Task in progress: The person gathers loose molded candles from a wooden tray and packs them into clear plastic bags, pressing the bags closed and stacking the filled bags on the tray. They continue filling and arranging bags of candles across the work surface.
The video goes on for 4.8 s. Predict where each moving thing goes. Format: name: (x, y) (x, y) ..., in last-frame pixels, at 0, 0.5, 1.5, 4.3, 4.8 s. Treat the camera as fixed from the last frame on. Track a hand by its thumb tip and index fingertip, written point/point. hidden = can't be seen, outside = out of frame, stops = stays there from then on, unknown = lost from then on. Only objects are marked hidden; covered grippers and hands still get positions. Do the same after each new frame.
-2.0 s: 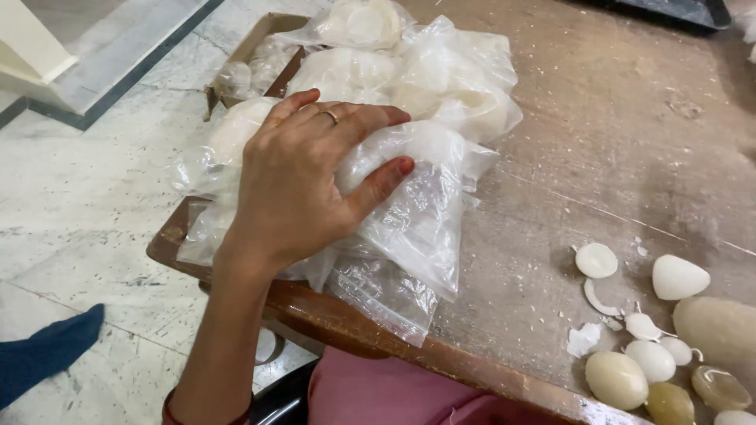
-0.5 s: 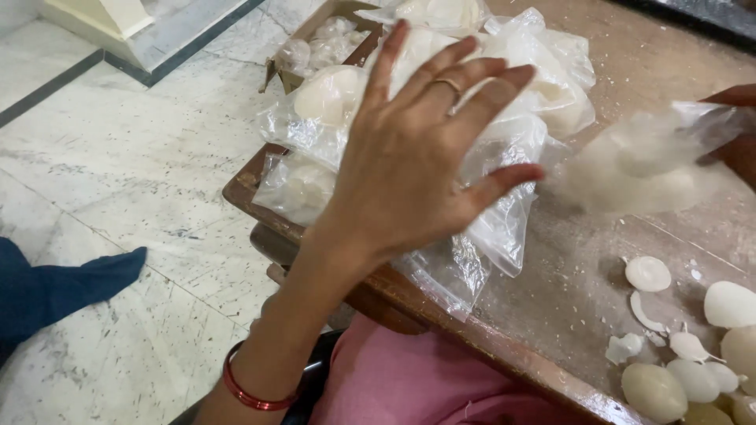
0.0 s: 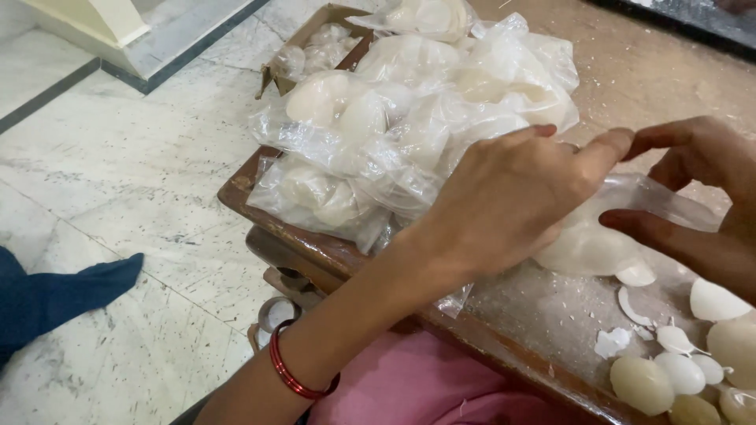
clear bag of white candles: (602, 230) (541, 165) (425, 41) (436, 47) (436, 47)
left hand: (568, 161)/(615, 128) (479, 131)/(452, 79) (388, 68)/(379, 88) (432, 118)/(438, 91) (421, 125)/(426, 95)

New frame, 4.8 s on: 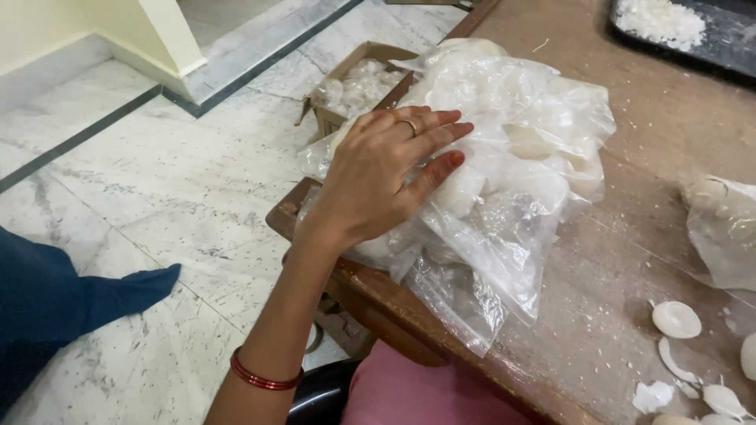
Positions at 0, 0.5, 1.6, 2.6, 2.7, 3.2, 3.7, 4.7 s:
clear bag of white candles: (472, 89) (472, 89) (472, 89) (472, 89) (472, 89) (489, 101) (487, 97) (485, 105)
clear bag of white candles: hidden (735, 123) (559, 97) (601, 95) stops
small clear bag of candles: (723, 224) (723, 224) (723, 224) (723, 224) (723, 224) (650, 107) outside (504, 36)
left hand: (458, 161)/(463, 132) (459, 166)/(466, 136) (588, 112)/(577, 54) (591, 92)/(572, 82) (593, 87)/(572, 89) (497, 7)/(485, 19) (479, 35)/(463, 33) (487, 36)/(477, 60)

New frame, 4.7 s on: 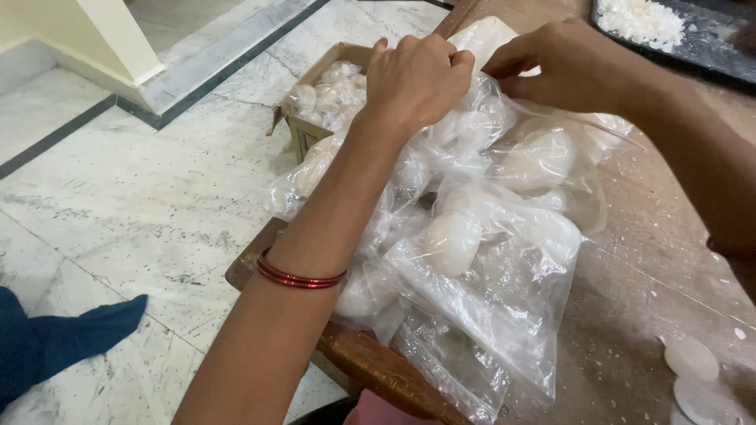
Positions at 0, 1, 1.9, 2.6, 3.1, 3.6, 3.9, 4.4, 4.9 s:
clear bag of white candles: (467, 128) (484, 125) stops
small clear bag of candles: (484, 47) (528, 70) stops
red-striped zip bag of candles: hidden hidden hidden hidden (615, 283) (615, 283) (622, 287) (719, 367) (710, 347)
left hand: (465, 48)/(456, 72) (526, 123)/(527, 96) (521, 235)/(515, 186) (519, 235)/(507, 205) (520, 228)/(512, 200) (509, 227)/(505, 197) (506, 214)/(500, 200) (755, 372)/(729, 187) (729, 306)/outside
right hand: (508, 82)/(496, 69) (541, 327)/(500, 213) unknown

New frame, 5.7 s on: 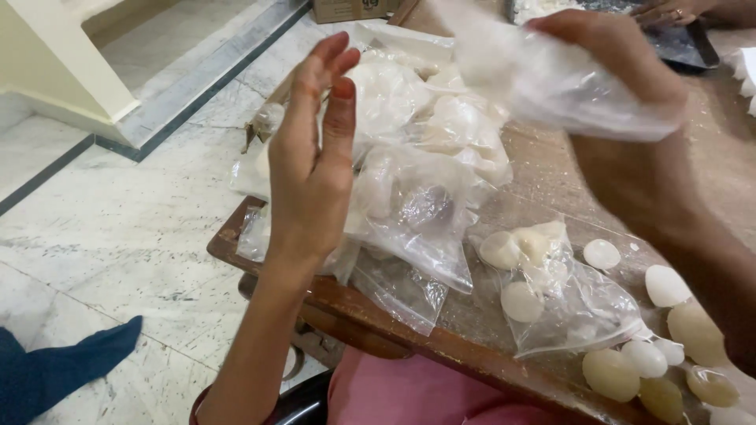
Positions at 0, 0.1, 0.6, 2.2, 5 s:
red-striped zip bag of candles: (549, 80) (415, 158) (416, 177) (416, 164) (416, 164)
zip bag of round cream candles: (553, 289) (553, 289) (553, 289) hidden (398, 109)
left hand: (350, 97)/(346, 49) (334, 96)/(329, 30) (430, 185)/(421, 115) (383, 217)/(371, 153) (440, 205)/(423, 131)
right hand: (520, 115)/(493, 74) (452, 202)/(428, 128) (458, 207)/(423, 137) unknown

